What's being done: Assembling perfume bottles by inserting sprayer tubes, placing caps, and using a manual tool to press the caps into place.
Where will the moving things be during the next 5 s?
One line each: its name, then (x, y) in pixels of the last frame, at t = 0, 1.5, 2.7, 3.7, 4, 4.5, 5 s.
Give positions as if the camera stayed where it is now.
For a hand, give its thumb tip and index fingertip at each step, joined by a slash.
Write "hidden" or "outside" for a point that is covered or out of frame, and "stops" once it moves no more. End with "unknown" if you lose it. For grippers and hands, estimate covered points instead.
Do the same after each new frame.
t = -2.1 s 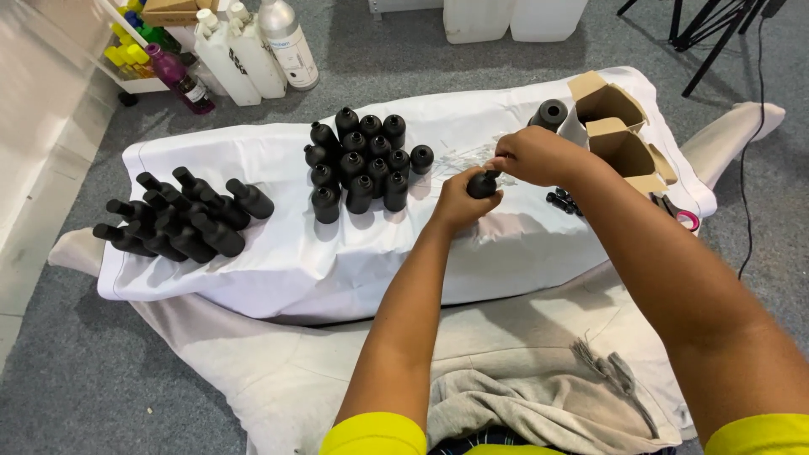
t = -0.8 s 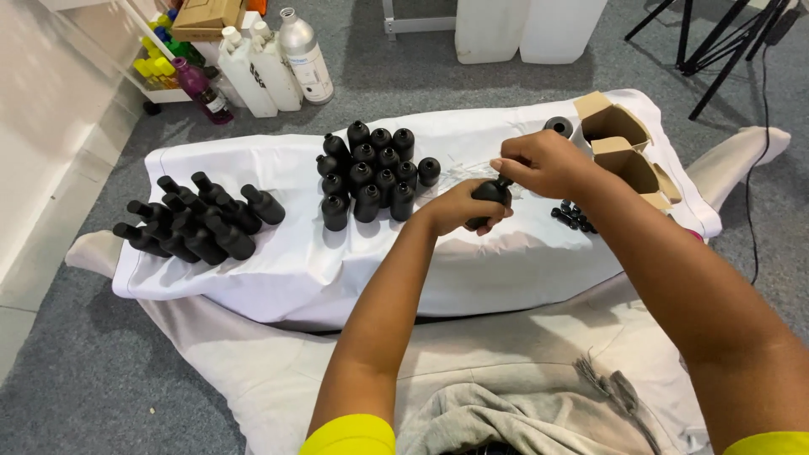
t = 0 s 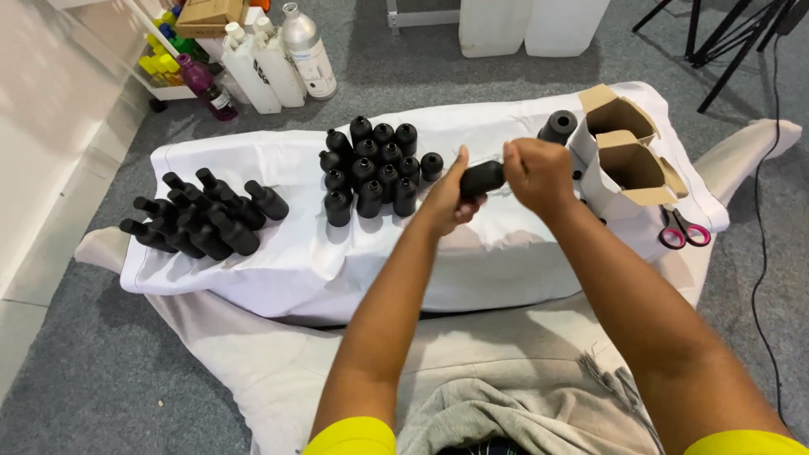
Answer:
black perfume bottle with cap: (482, 178) (493, 185) (501, 188) (490, 183) (485, 183) (480, 190) (474, 193)
left hand: (459, 147)/(482, 186) (503, 197)/(489, 179) (512, 207)/(505, 201) (506, 202)/(499, 201) (498, 195)/(490, 181) (497, 208)/(488, 209) (489, 212)/(482, 215)
right hand: (506, 140)/(521, 174) (510, 152)/(519, 179) (574, 96)/(527, 119) (539, 81)/(495, 120) (534, 105)/(506, 127) (489, 165)/(465, 154) (481, 176)/(476, 169)

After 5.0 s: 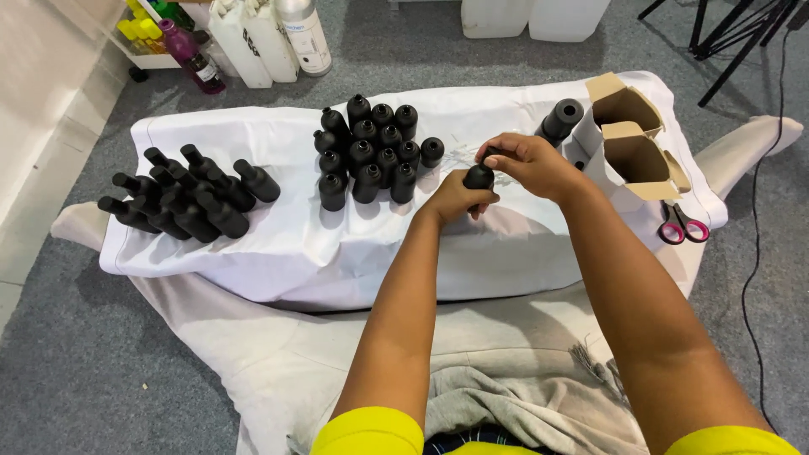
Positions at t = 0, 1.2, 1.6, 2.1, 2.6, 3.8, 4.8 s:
black perfume bottle with cap: (478, 179) (485, 181) (478, 179) (488, 181) (490, 176) (492, 189) (478, 193)
left hand: (493, 200)/(485, 202) (503, 193)/(491, 178) (484, 185)/(475, 172) (505, 193)/(493, 182) (503, 183)/(483, 179) (507, 210)/(502, 196) (494, 210)/(488, 205)
right hand: (487, 163)/(482, 155) (494, 152)/(512, 173) (494, 156)/(501, 178) (498, 148)/(505, 171) (508, 130)/(505, 178) (505, 165)/(505, 175) (492, 159)/(490, 179)

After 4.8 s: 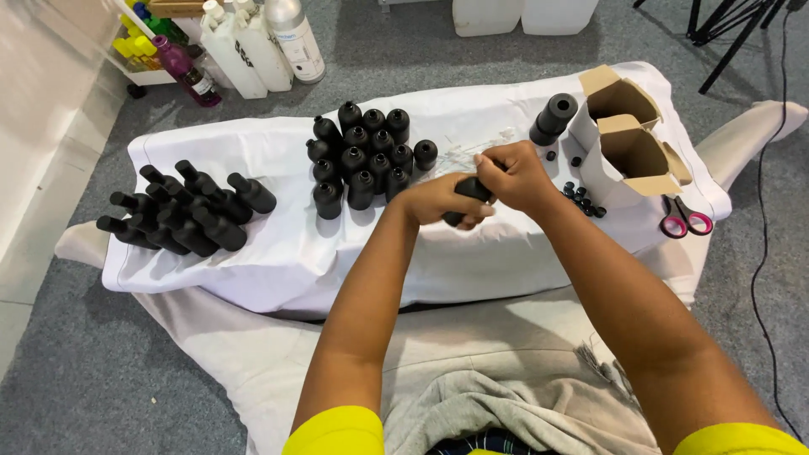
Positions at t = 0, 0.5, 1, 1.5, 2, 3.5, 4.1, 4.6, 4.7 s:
black perfume bottle with cap: (469, 195) (484, 175) (477, 178) (480, 203) (476, 188) (470, 187) (473, 188) (470, 156) (467, 149)
left hand: (486, 211)/(480, 207) (482, 181)/(474, 169) (490, 201)/(483, 177) (489, 216)/(497, 212) (485, 208)/(485, 197) (478, 209)/(477, 200) (484, 209)/(486, 204) (483, 174)/(469, 139) (479, 151)/(467, 142)
right hand: (482, 159)/(481, 180) (495, 145)/(495, 169) (492, 141)/(497, 170) (484, 156)/(511, 187) (480, 162)/(496, 184) (473, 159)/(491, 185) (471, 156)/(500, 179) (483, 127)/(486, 156) (500, 117)/(498, 149)

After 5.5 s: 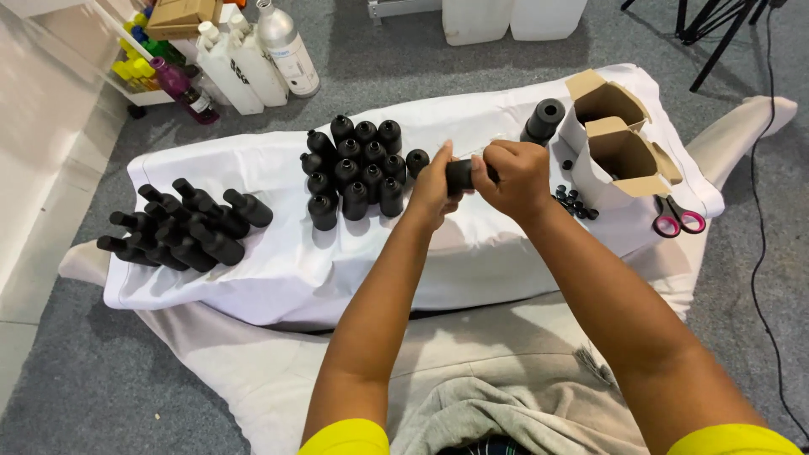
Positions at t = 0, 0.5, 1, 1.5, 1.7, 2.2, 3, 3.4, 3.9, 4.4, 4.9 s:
black perfume bottle with cap: (461, 174) (470, 169) (484, 172) (476, 182) (462, 181) (453, 189) (382, 193) (280, 238) (247, 231) (234, 230) (229, 234)
left hand: (447, 142)/(460, 168) (441, 138)/(472, 157) (491, 187)/(483, 153) (484, 182)/(469, 141) (475, 183)/(455, 147) (468, 196)/(452, 159) (406, 207)/(377, 159) (305, 243)/(265, 214) (268, 240)/(238, 214) (253, 239)/(224, 213) (246, 239)/(214, 212)
right hand: (474, 149)/(498, 178) (500, 131)/(512, 173) (511, 119)/(508, 166) (491, 155)/(494, 183) (483, 180)/(479, 177) (479, 194)/(470, 189) (464, 192)/(452, 191) (319, 252)/(297, 237) (286, 265)/(271, 237) (288, 287)/(263, 253) (295, 292)/(271, 259)

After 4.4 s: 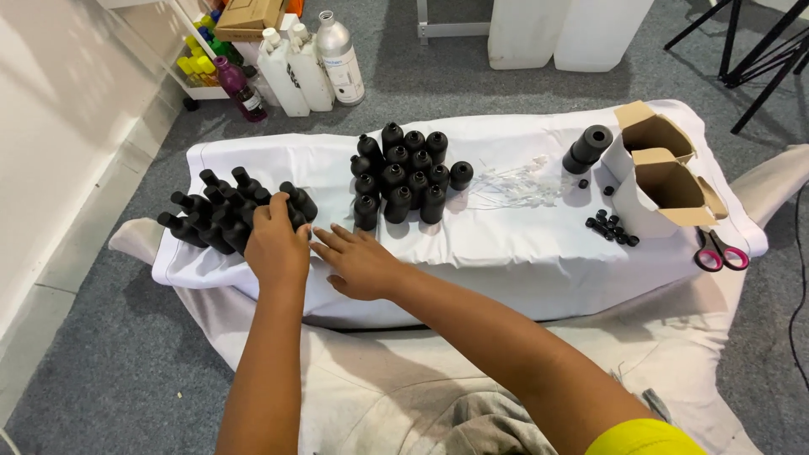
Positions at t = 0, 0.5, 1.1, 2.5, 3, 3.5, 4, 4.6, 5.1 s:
black perfume bottle with open neck: (460, 176) (460, 176) (460, 176) (522, 179) (527, 209) (520, 212) stops
clear sprayer tube with white pump: hidden hidden hidden hidden hidden hidden hidden (554, 192) (557, 171)
left hand: (304, 228)/(282, 200) (299, 227)/(274, 198) (343, 187)/(330, 154) (457, 201)/(449, 174) (531, 225)/(520, 181) (533, 228)/(522, 192) (533, 225)/(521, 198) stops
right hand: (335, 278)/(314, 242) (339, 284)/(320, 250) (392, 213)/(376, 200) (529, 182)/(534, 155) (552, 212)/(544, 186) (582, 182)/(574, 167) (560, 201)/(563, 183) (558, 195)/(564, 188) (564, 176)/(571, 167)

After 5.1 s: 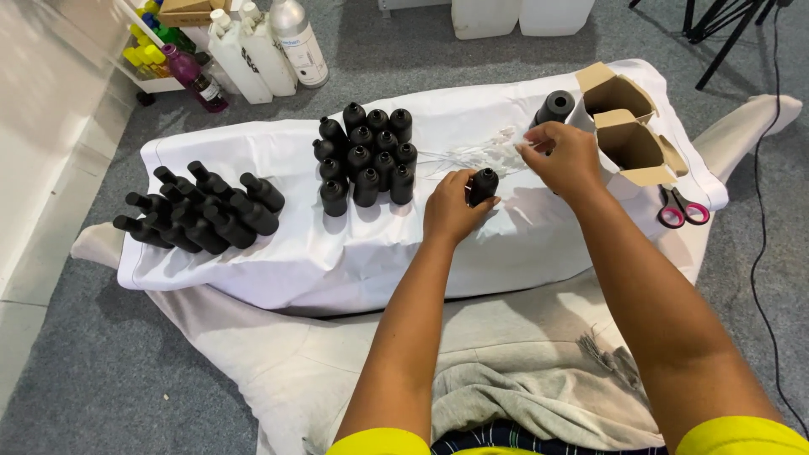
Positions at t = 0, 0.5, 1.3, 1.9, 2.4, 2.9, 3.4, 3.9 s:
clear sprayer tube with white pump: (516, 147) (534, 118) (583, 108) (566, 112) (549, 113) (548, 111) (536, 118) (516, 127)
left hand: (493, 203)/(477, 178) (493, 201)/(475, 176) (496, 191)/(476, 171) (496, 191)/(481, 164) (493, 194)/(488, 154) (494, 194)/(491, 161) stops
right hand: (523, 151)/(529, 141) (544, 121)/(549, 110) (605, 104)/(616, 94) (592, 96)/(604, 85) (565, 99)/(579, 85) (560, 95)/(574, 81) (543, 103)/(556, 86) (519, 117)/(528, 102)

